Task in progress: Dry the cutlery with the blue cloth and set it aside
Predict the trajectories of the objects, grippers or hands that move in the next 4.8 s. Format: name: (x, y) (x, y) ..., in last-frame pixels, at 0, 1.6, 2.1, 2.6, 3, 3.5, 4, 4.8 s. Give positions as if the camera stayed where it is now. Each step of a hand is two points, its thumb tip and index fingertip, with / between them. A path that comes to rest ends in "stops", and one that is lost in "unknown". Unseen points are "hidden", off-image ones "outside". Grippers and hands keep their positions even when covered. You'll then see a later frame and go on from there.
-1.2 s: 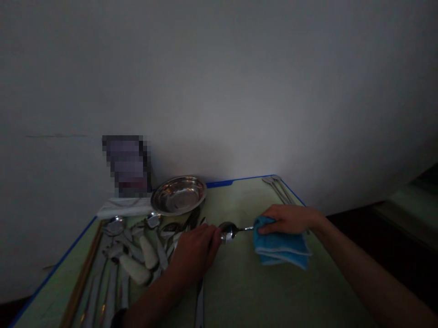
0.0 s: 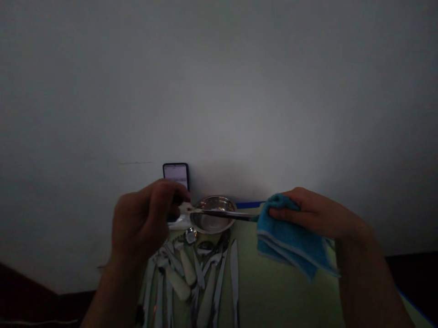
blue cloth: (290, 237) (246, 186) (248, 194) (255, 232) (241, 246) (252, 218) (265, 247) (251, 209)
shiny steel spoon: (219, 213) (254, 191) (231, 202) (227, 213) (240, 233) (222, 205) (233, 226) (227, 203)
left hand: (174, 183)/(189, 200) (249, 228)/(243, 233) (208, 227)/(210, 230) (196, 213)/(197, 226) (224, 223)/(219, 237) (195, 214)/(194, 228) (203, 227)/(206, 233) (213, 208)/(203, 225)
right hand: (266, 215)/(276, 227) (266, 171)/(254, 172) (253, 175)/(249, 178) (240, 217)/(237, 214) (223, 235)/(223, 233) (242, 200)/(247, 207) (250, 238)/(250, 237) (243, 192)/(246, 194)

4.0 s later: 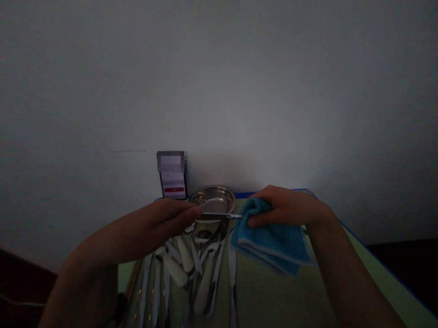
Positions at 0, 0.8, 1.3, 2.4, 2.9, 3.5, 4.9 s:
blue cloth: (268, 239) (253, 198) (265, 185) (242, 182) (233, 192) (241, 183) (234, 185)
shiny steel spoon: (233, 216) (226, 191) (244, 194) (233, 189) (230, 185) (233, 191) (243, 196)
left hand: (199, 217)/(202, 223) (210, 196)/(199, 215) (236, 202)/(220, 228) unknown
right hand: (251, 229)/(251, 228) (245, 178)/(247, 181) (287, 155)/(277, 169) (255, 160)/(246, 168) (247, 178)/(242, 172) (251, 165)/(248, 167) (246, 169)/(241, 169)

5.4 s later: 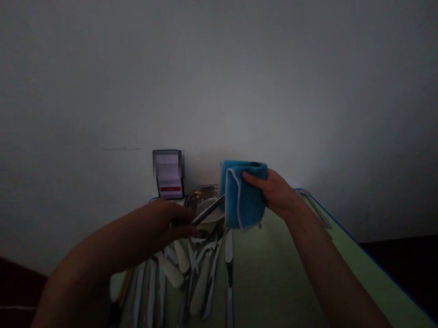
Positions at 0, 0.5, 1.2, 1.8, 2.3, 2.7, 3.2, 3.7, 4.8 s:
blue cloth: (242, 194) (247, 211) (247, 206) (253, 205) (250, 226) (250, 215) (240, 176) (224, 198) (243, 220)
shiny steel spoon: (222, 199) (219, 207) (221, 204) (219, 197) (218, 203) (220, 201) (230, 202) (228, 186) (216, 188)
left hand: (200, 230)/(193, 242) (190, 226)/(183, 238) (194, 223)/(189, 232) (205, 209)/(196, 214) (199, 182)/(182, 216) (207, 204)/(198, 223) (213, 236)/(207, 257) (198, 213)/(196, 227) (166, 159)/(158, 147)
right hand: (243, 174)/(237, 175) (235, 199)/(236, 200) (236, 189)/(238, 194) (242, 180)/(241, 189) (237, 212)/(227, 206) (236, 200)/(235, 195) (256, 159)/(246, 165) (229, 175)/(230, 191) (228, 197)/(240, 211)

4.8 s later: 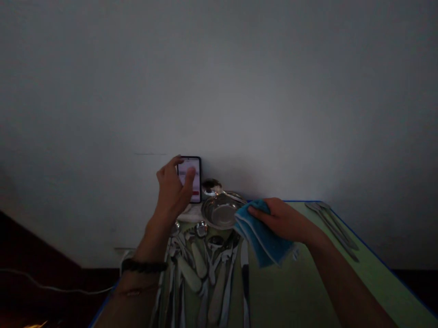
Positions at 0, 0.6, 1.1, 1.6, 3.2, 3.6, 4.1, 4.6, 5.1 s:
blue cloth: (263, 233) (254, 232) (248, 234) (246, 236) (250, 238) (251, 238) (255, 225) (279, 183) (283, 189)
shiny steel spoon: (237, 199) (231, 203) (225, 208) (224, 210) (226, 215) (225, 214) (242, 197) (289, 187) (267, 204)
left hand: (193, 169)/(185, 157) (182, 184)/(173, 176) (194, 200)/(182, 184) (194, 199)/(182, 183) (194, 196)/(183, 185) (191, 185)/(176, 175) (220, 175)/(233, 167) (268, 206)/(254, 177) (246, 228)/(242, 233)
right hand: (248, 209)/(259, 223) (241, 210)/(248, 222) (236, 213)/(241, 224) (234, 215)/(241, 227) (236, 218)/(244, 229) (237, 217)/(243, 228) (246, 202)/(248, 214) (292, 166)/(284, 177) (292, 169)/(285, 173)

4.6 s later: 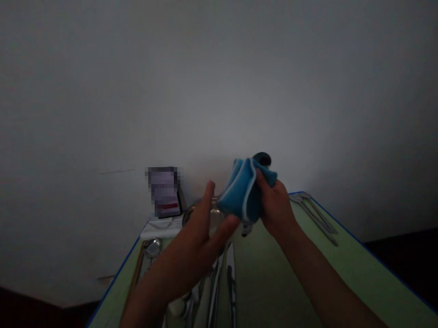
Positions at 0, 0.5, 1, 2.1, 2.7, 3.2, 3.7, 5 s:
blue cloth: (244, 190) (247, 195) (244, 228) (232, 198) (216, 234) (231, 240) (249, 229) (267, 264)
shiny steel spoon: (254, 193) (230, 218) (204, 220) (224, 210) (205, 225) (180, 225) (175, 221) (325, 213)
left hand: (230, 219)/(218, 187) (207, 248)/(208, 251) (185, 221)/(183, 237) (207, 239)/(213, 239) (193, 207)/(196, 203) (164, 197)/(171, 202) (150, 196)/(157, 203) (282, 243)/(275, 231)
right hand: (254, 171)/(250, 183) (252, 175)/(249, 178) (227, 205)/(226, 202) (243, 184)/(237, 196) (205, 215)/(207, 225) (206, 229)/(213, 239) (225, 216)/(239, 225) (330, 211)/(320, 204)

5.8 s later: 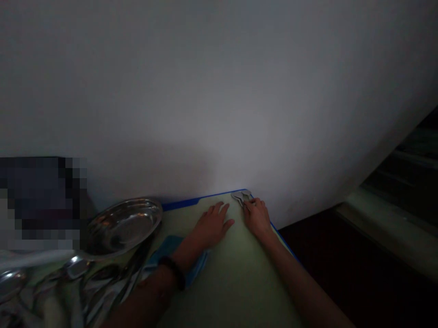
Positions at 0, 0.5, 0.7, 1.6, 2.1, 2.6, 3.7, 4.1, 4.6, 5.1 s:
shiny steel spoon: (249, 202) (252, 209) (253, 209) (252, 208) (253, 207) (253, 211) stops
left hand: (232, 220)/(229, 205) (243, 204)/(243, 196) (247, 206)/(245, 195) (244, 203)/(243, 195) (241, 205)/(240, 196) (150, 257)/(151, 260) outside outside/(66, 309) unknown
right hand: (248, 207)/(245, 201) (254, 203)/(250, 198) (255, 203)/(252, 197) (252, 203)/(249, 197) (256, 203)/(253, 198) (194, 248)/(185, 238) (97, 319)/(105, 299) (109, 313)/(113, 297) (108, 321)/(109, 310) outside/(105, 307)

